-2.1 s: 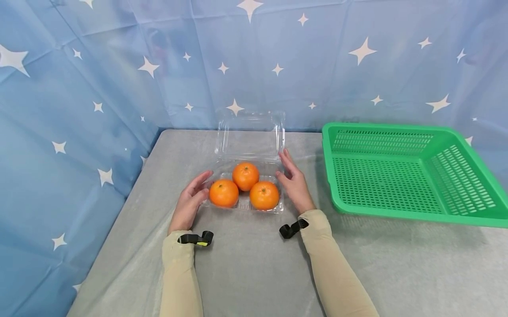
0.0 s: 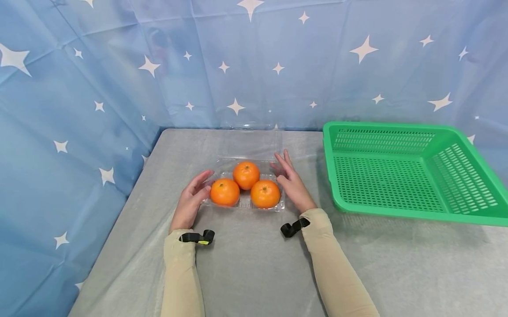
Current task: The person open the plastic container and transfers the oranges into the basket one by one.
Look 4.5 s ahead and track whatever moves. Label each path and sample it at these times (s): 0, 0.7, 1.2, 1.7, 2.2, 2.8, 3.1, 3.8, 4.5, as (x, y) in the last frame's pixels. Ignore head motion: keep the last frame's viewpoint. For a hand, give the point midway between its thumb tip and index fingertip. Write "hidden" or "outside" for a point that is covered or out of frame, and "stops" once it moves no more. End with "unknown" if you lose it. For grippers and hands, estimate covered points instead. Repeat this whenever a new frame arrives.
right hand: (282, 165) (283, 164) (283, 164) (283, 164) (282, 162) (275, 163) (276, 162) (265, 182) (265, 195)

